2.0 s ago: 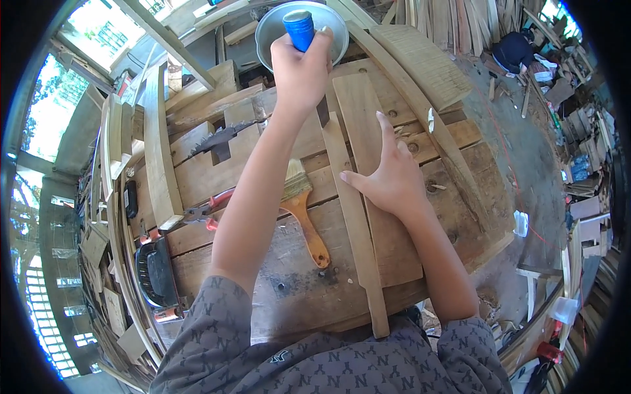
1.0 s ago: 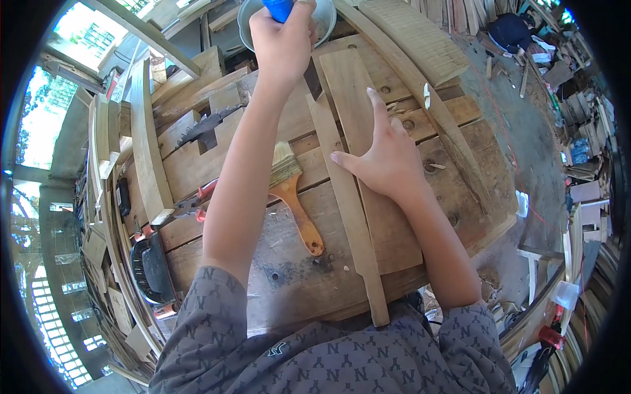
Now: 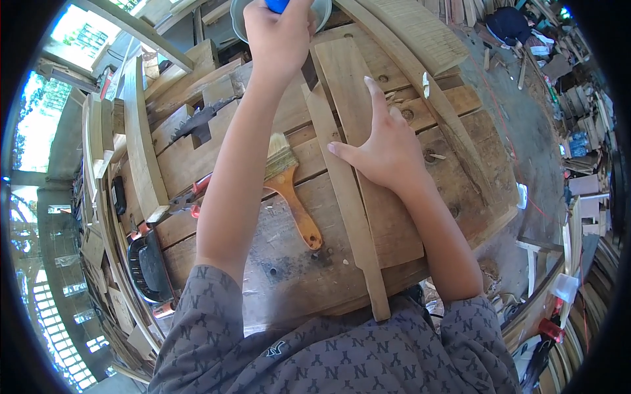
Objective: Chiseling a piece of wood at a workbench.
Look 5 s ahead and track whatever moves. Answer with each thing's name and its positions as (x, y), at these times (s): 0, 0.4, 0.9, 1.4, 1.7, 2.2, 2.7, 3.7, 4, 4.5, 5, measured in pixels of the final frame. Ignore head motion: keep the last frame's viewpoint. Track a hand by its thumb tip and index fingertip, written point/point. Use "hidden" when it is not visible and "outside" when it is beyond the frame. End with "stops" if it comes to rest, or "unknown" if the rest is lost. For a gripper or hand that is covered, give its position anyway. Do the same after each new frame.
blue-handled chisel: (292, 28) (287, 27) (295, 27) (292, 22) (306, 24) (311, 24) (299, 23) (296, 21) (299, 21) stops
wide wooden board: (375, 148) (374, 147) (408, 115) (434, 49) (494, 66) (507, 62) (417, 109) (372, 133) stops
left hand: outside/(304, 17) outside/(301, 13) outside/(307, 18) outside/(312, 19) (318, 0)/(319, 18) (331, 1)/(327, 24) outside/(313, 14) outside/(308, 13) outside/(310, 13) outside/(315, 12) outside/(317, 12)
right hand: (338, 148)/(375, 83) (341, 146)/(375, 81) (384, 93)/(416, 37) (333, 13)/outside outside outside (385, 99)/(414, 32) (370, 119)/(373, 72) (366, 118)/(370, 72) stops

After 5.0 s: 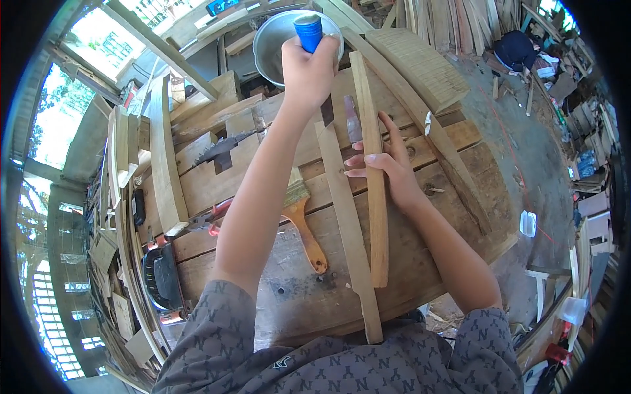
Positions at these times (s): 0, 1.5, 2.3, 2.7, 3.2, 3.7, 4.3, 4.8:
blue-handled chisel: (315, 65) (332, 66) (331, 70) (313, 69) (322, 71) (324, 73) (319, 76) (332, 70)
wide wooden board: (375, 167) (486, 137) (416, 144) (408, 148) (409, 150) (407, 149) (406, 150) (434, 137)
left hand: (336, 38)/(329, 59) (349, 35)/(348, 56) (358, 53)/(348, 70) (330, 40)/(329, 62) (344, 42)/(339, 64) (349, 43)/(343, 68) (342, 41)/(335, 70) (354, 45)/(347, 68)
right hand: (367, 157)/(376, 116) (325, 28)/outside (410, 122)/(404, 79) (401, 126)/(393, 93) (401, 128)/(392, 95) (400, 128)/(392, 94) (399, 128)/(392, 95) (424, 104)/(425, 63)

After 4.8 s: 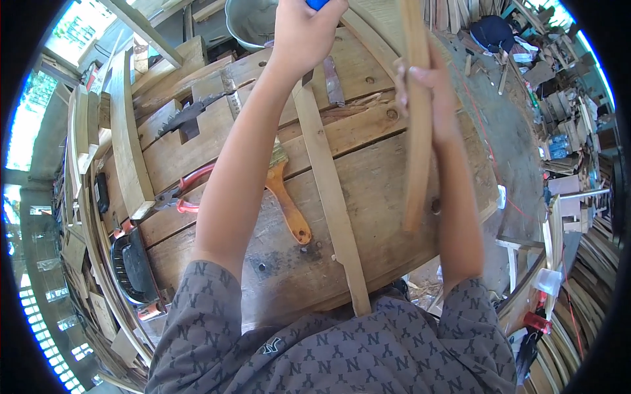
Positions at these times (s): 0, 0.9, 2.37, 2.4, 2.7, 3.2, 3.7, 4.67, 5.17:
blue-handled chisel: (314, 26) (325, 20) (307, 25) (309, 24) (308, 25) (299, 24) (297, 21) (263, 11) (198, 44)
wide wooden board: (420, 98) (415, 74) (531, 105) (523, 98) (469, 91) (483, 101) (418, 137) (387, 160) (385, 160)
left hand: (340, 2)/(330, 24) (358, 4)/(347, 20) (334, 11)/(324, 28) (337, 12)/(326, 29) (336, 14)/(326, 31) (327, 9)/(320, 28) (324, 3)/(315, 15) outside/(282, 0) outside
right hand: (413, 64)/(412, 27) (399, 23)/outside (358, 17)/outside (362, 12)/outside (335, 13)/outside (380, 44)/outside (379, 104)/(412, 43) (350, 135)/(386, 97) (295, 137)/(318, 105)

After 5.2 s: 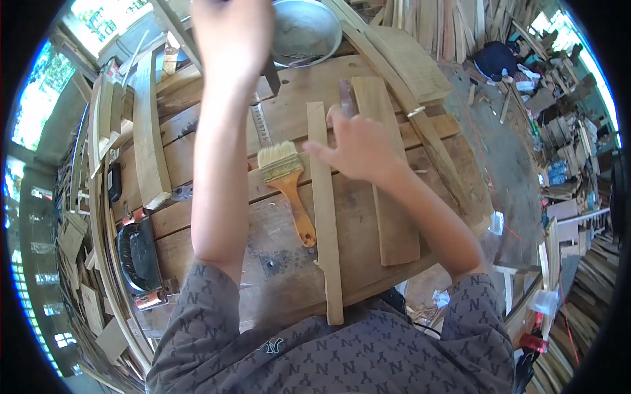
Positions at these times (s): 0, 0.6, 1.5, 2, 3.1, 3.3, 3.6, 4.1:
blue-handled chisel: (256, 49) (302, 96) (327, 64) (329, 63) (319, 63) (318, 64) (313, 67) (312, 71)
narrow notched wooden strip: (326, 213) (365, 171) (405, 128) (406, 127) (388, 130) (388, 131) (380, 135) (370, 144)
left hand: outside (325, 51)/(306, 46) (384, 20)/(375, 32) (388, 11)/(377, 25) outside/(374, 19) outside/(374, 21) (369, 2)/(370, 20) (351, 28)/(359, 24)
right hand: (316, 147)/(337, 122) (343, 123)/(372, 81) (366, 136)/(338, 139) (396, 163)/(347, 174) (409, 142)/(362, 168) (405, 142)/(366, 168) (395, 141)/(370, 162) (349, 123)/(345, 134)

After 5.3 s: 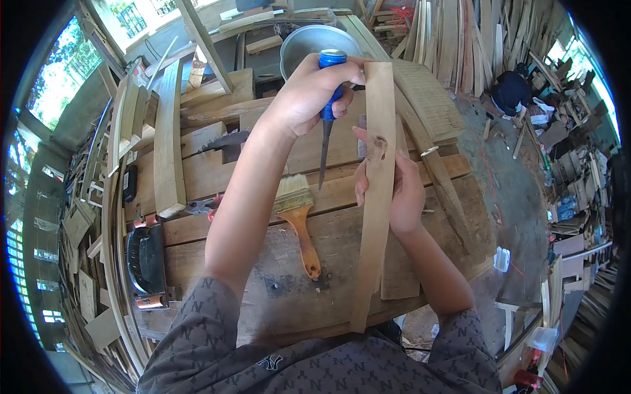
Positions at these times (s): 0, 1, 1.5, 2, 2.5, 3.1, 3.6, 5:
blue-handled chisel: (328, 114) (328, 115) (330, 115) (331, 116) (315, 108) (314, 94) (322, 105) (323, 95)
narrow notched wooden strip: (379, 195) (374, 196) (376, 196) (377, 196) (372, 200) (356, 234) stops
left hand: (365, 73)/(374, 72) (362, 78)/(382, 69) (368, 78)/(385, 70) (369, 78)/(377, 73) (350, 57)/(357, 54) (350, 40)/(341, 63) (354, 59)/(339, 80) (354, 59)/(344, 81)
right hand: (402, 145)/(353, 130) (368, 160)/(362, 140) (366, 161)/(369, 141) (366, 161)/(372, 140) (358, 157)/(370, 139) (337, 188)/(357, 157) (334, 193)/(353, 173) (335, 196)/(352, 166)

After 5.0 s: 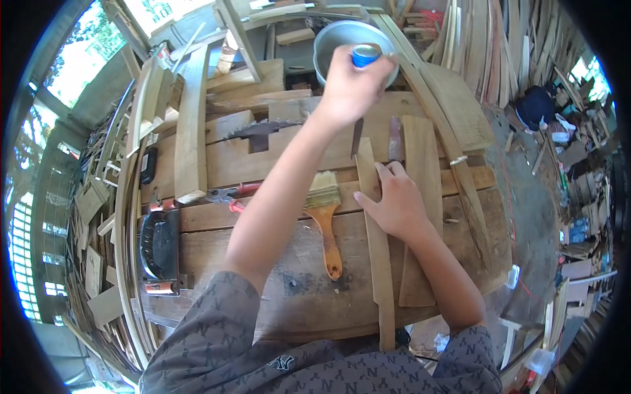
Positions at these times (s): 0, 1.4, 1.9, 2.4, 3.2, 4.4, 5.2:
wide wooden board: (424, 207) (424, 207) (424, 207) (424, 207) (439, 198) (524, 189) (508, 152)
left hand: (396, 59)/(384, 80) (398, 70)/(376, 86) (408, 72)/(385, 89) (409, 69)/(383, 92) (407, 68)/(392, 88) (406, 75)/(392, 89) (407, 76)/(394, 89)

